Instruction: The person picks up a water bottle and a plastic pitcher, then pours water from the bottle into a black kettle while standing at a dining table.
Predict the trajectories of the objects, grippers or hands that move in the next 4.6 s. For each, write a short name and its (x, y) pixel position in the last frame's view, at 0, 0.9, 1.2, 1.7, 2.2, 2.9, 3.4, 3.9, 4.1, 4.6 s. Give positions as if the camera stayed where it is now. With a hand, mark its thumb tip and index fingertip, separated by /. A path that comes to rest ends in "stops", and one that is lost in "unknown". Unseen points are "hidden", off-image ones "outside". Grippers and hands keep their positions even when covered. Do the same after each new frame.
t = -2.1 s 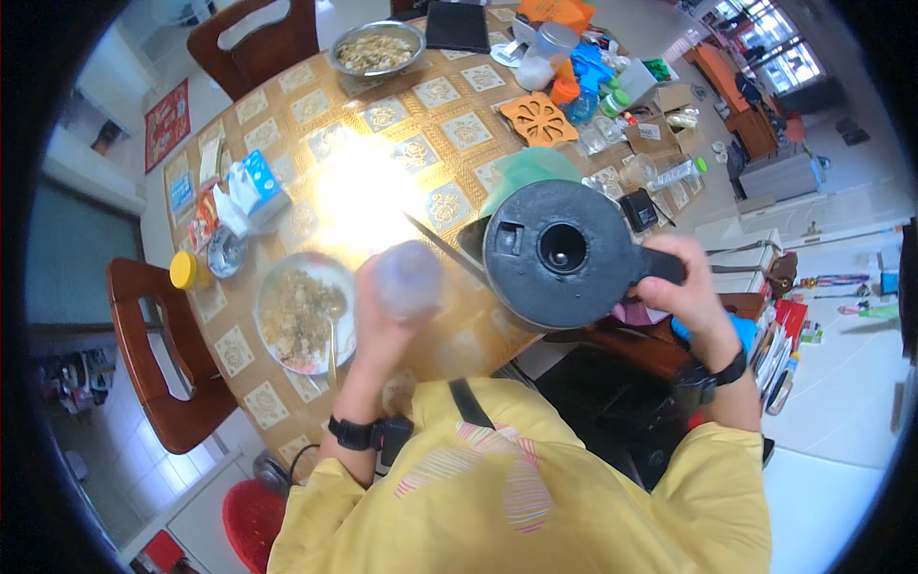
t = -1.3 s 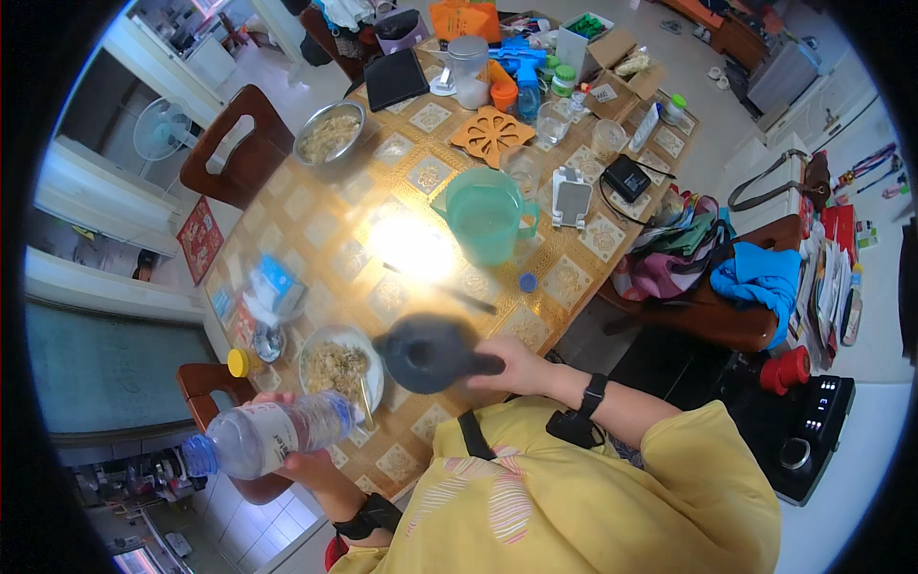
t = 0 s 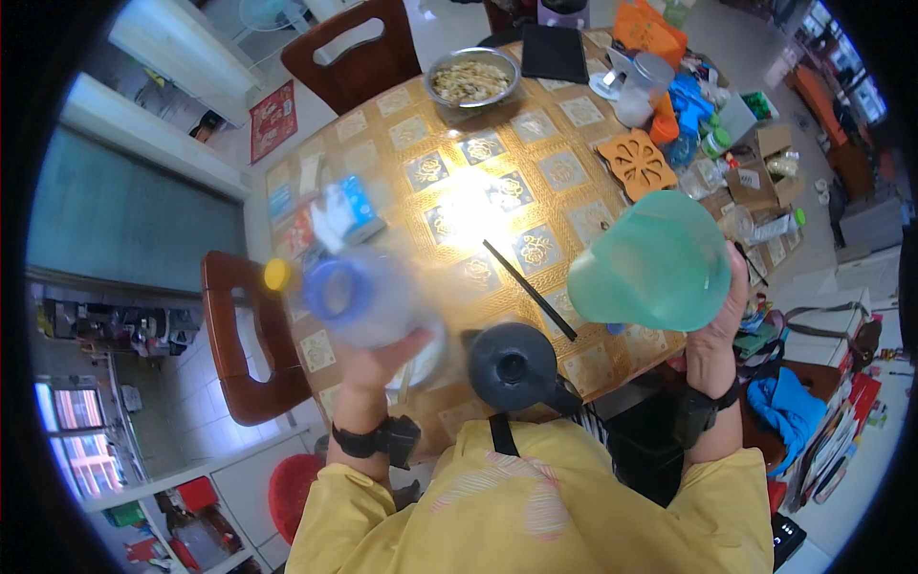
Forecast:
clear plastic water bottle: (363, 300) (415, 354) (407, 368) (422, 374) (419, 373) (421, 369) (422, 367) (423, 365) (422, 363) (405, 357)
green plastic pitcher: (653, 267) (599, 356) (581, 368) (582, 335) (553, 331) (546, 325) (559, 312) (561, 309) (556, 307) (584, 204)
left hand: (435, 328)/(380, 263) (456, 422)/(393, 314) (438, 425)/(385, 330) (453, 446)/(400, 334) (450, 441)/(398, 336) (447, 419)/(400, 338) (447, 418)/(403, 336) (447, 417)/(404, 334) (449, 413)/(405, 331) (447, 408)/(383, 321)
right hand: (728, 251)/(706, 240) (802, 298)/(781, 217) (804, 321)/(787, 229) (790, 245)/(722, 204) (768, 210)/(684, 191) (749, 212)/(683, 194) (747, 188)/(683, 185) (749, 177)/(688, 181) (745, 188)/(685, 192) (688, 144)/(658, 139)

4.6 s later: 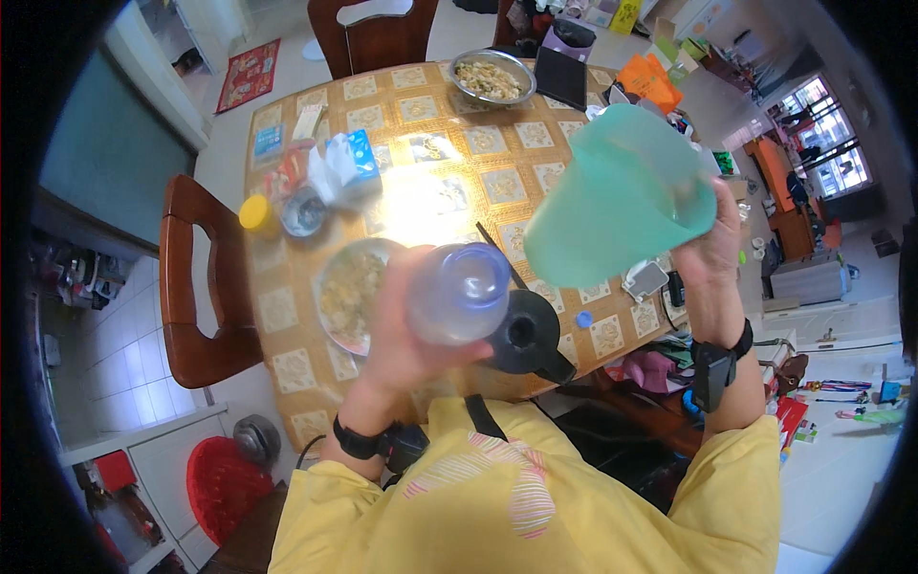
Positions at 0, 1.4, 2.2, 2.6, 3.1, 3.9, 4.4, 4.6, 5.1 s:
clear plastic water bottle: (459, 294) (406, 265) (512, 372) (538, 389) (556, 379) (743, 309) (788, 234) (778, 210) (717, 203)
green plastic pitcher: (621, 198) (596, 224) stops
blue bottle cap: (584, 319) (579, 316) (618, 385) (603, 446) (648, 490) (875, 374) (868, 259) (840, 212) (746, 190)
left hand: (494, 352)/(442, 252) (420, 299)/(377, 234) (515, 404)/(475, 305) (548, 412)/(529, 318) (564, 411)/(547, 311) (728, 366)/(727, 267) (779, 266)/(763, 193) (763, 269)/(770, 188) (672, 321)/(644, 267)
right hand: (708, 174)/(689, 166) (576, 327)/(582, 306) (625, 369)/(606, 344) (634, 395)/(596, 381) (664, 402)/(620, 373) (816, 339)/(824, 300) (825, 240)/(831, 213) (809, 200)/(809, 182) (727, 189)/(733, 182)

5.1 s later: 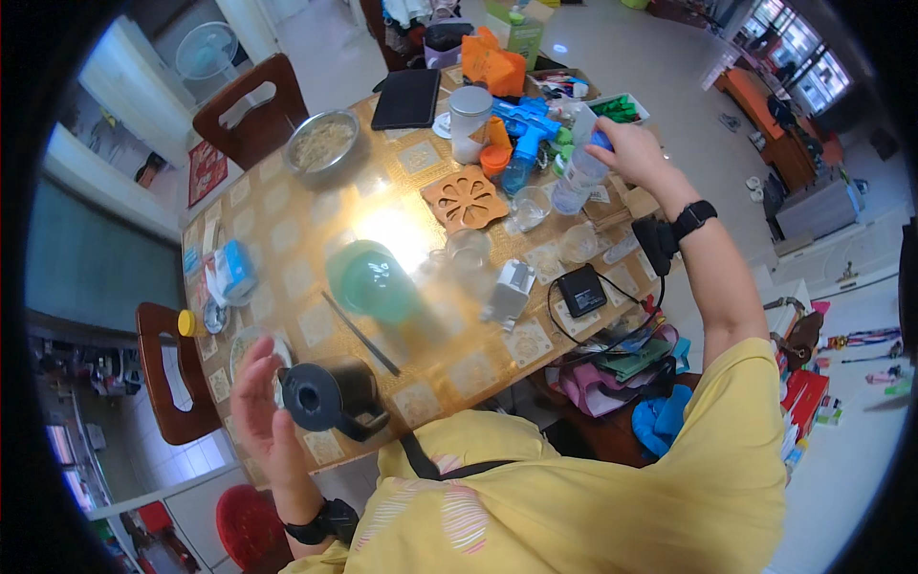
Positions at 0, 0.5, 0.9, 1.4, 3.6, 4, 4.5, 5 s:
black electric kettle: (330, 396) (330, 396) (330, 396) (330, 396) (490, 391) (551, 348) (572, 315) (603, 326)
clear plastic water bottle: (581, 174) (586, 182) (697, 179) (675, 237) stops
green plastic pitcher: (372, 281) (372, 281) (372, 281) (372, 281) (372, 281) (362, 284) (350, 304) (399, 295)
blue bottle cap: (601, 142) (611, 151) (746, 142) (710, 219) (702, 217) stops
left hand: (285, 411)/(267, 362) (268, 408)/(255, 366) (282, 397)/(265, 337) (309, 399)/(280, 328) (428, 331)/(430, 300) (394, 325)/(408, 310) (324, 342)/(338, 335) (359, 319)/(369, 331)
right hand: (590, 149)/(600, 135) (599, 155)/(608, 145) (736, 143)/(739, 135) (701, 218)/(710, 212) (566, 454)/(564, 443) (624, 409)/(616, 400) (646, 370)/(633, 364) (666, 392)/(649, 390)

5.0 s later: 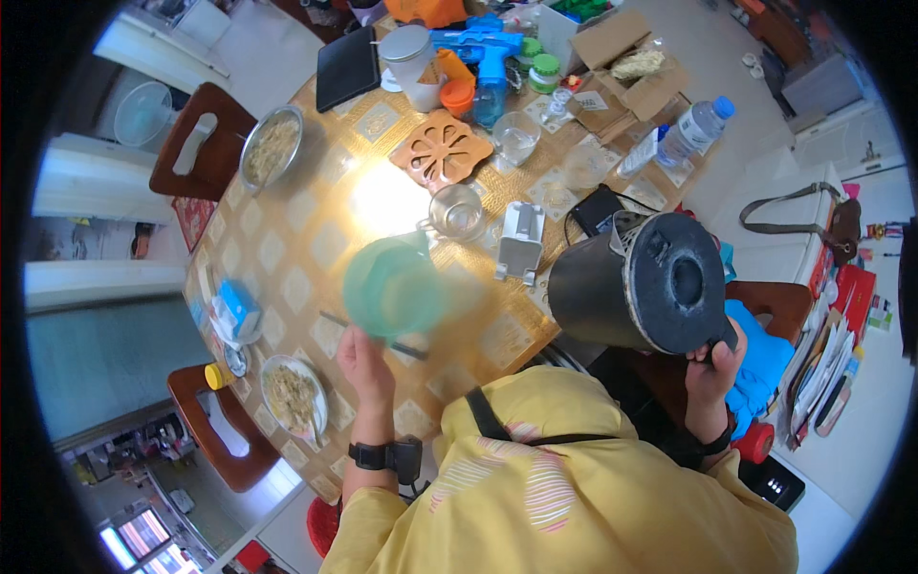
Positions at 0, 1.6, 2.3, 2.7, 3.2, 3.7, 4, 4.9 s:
black electric kettle: (638, 284) (663, 247) (666, 258) (663, 271) (649, 281) (594, 310) (511, 347) (360, 311)
green plastic pitcher: (393, 288) (392, 272) (391, 271) (393, 269) (394, 265) (368, 265) (356, 254) (368, 257)
left hand: (358, 331)/(373, 339) (354, 288)/(354, 310) (351, 281)/(349, 298) (353, 278)/(353, 292) (352, 271)/(349, 289) (328, 292)/(331, 300) (352, 297)/(345, 293) (348, 429)/(345, 419)
right hand: (725, 345)/(704, 339) (709, 338)/(688, 326) (695, 341)/(678, 330) (685, 345)/(671, 335) (672, 345)/(664, 338) (674, 354)/(658, 341) (665, 368)/(650, 351) (374, 247)/(416, 238)

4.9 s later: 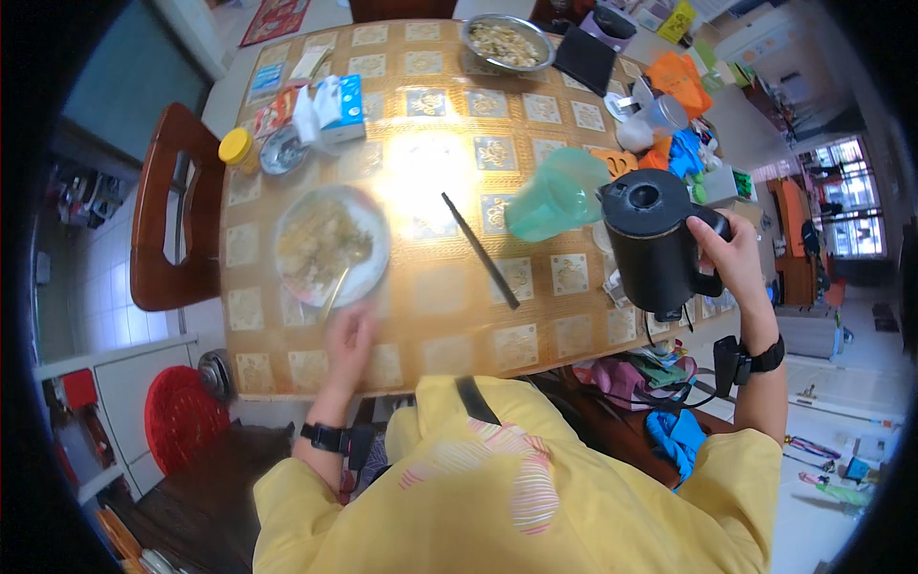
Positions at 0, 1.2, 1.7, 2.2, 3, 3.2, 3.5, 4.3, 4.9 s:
black electric kettle: (654, 240) (662, 232) (668, 220) (663, 212) (652, 245) (648, 286) (686, 441) (596, 560) (597, 557)
white plate of food with spoon: (331, 247) (346, 244) (349, 241) (349, 241) (349, 241) (349, 241) (349, 241) hidden hidden
left hand: (367, 323)/(370, 309) (339, 312)/(346, 295) (349, 342)/(349, 353) (368, 358)/(352, 367) (361, 369)/(346, 372) (389, 361)/(371, 358) (444, 361)/(432, 353) (493, 237)/(504, 218) (493, 193)/(484, 175)
right hand: (693, 220)/(697, 236) (667, 180)/(693, 194) (660, 172)/(698, 180) (637, 172)/(674, 157) (649, 209)/(673, 219) (678, 279)/(662, 299) (652, 462)/(645, 442) (567, 553)/(560, 546) (571, 557)/(556, 555)

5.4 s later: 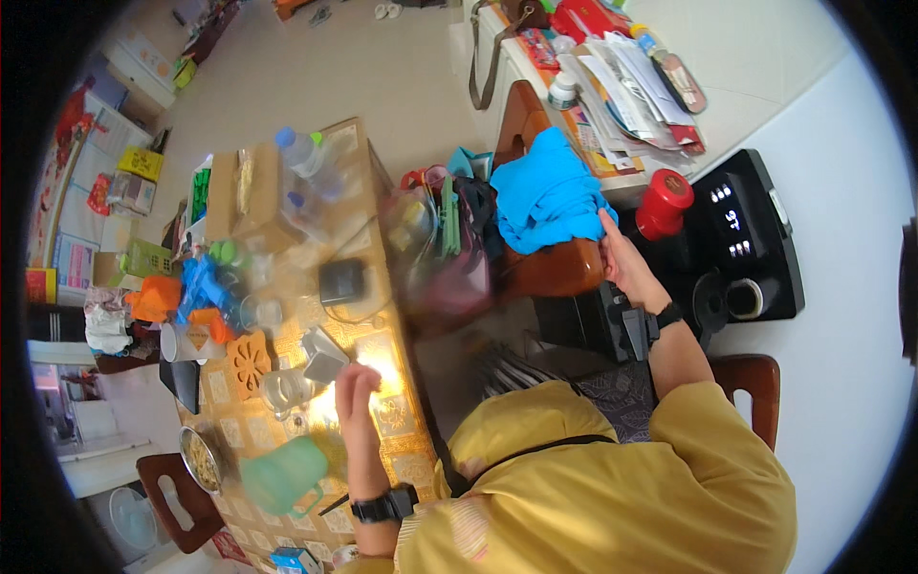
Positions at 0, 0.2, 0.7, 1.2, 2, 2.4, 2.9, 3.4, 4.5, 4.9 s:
bright blue shirt: (551, 194) (557, 194) (612, 224) (459, 189) (498, 199) (454, 169) (449, 123) (402, 109) (410, 149) (381, 156)
left hand: (363, 378)/(366, 371) (440, 316)/(447, 303) (557, 237)/(551, 198) (267, 213)/(280, 200) (400, 229)/(401, 198) (358, 128)/(369, 117) (319, 131)/(325, 97) (227, 151)/(248, 133) (257, 287)/(242, 258) (176, 274)/(180, 263)
right hand: (599, 221)/(593, 249) (618, 208)/(609, 203) (717, 218)/(668, 172) (671, 157)/(668, 140) (548, 52)/(493, 77) (502, 81)/(492, 32) outside outside outside outside

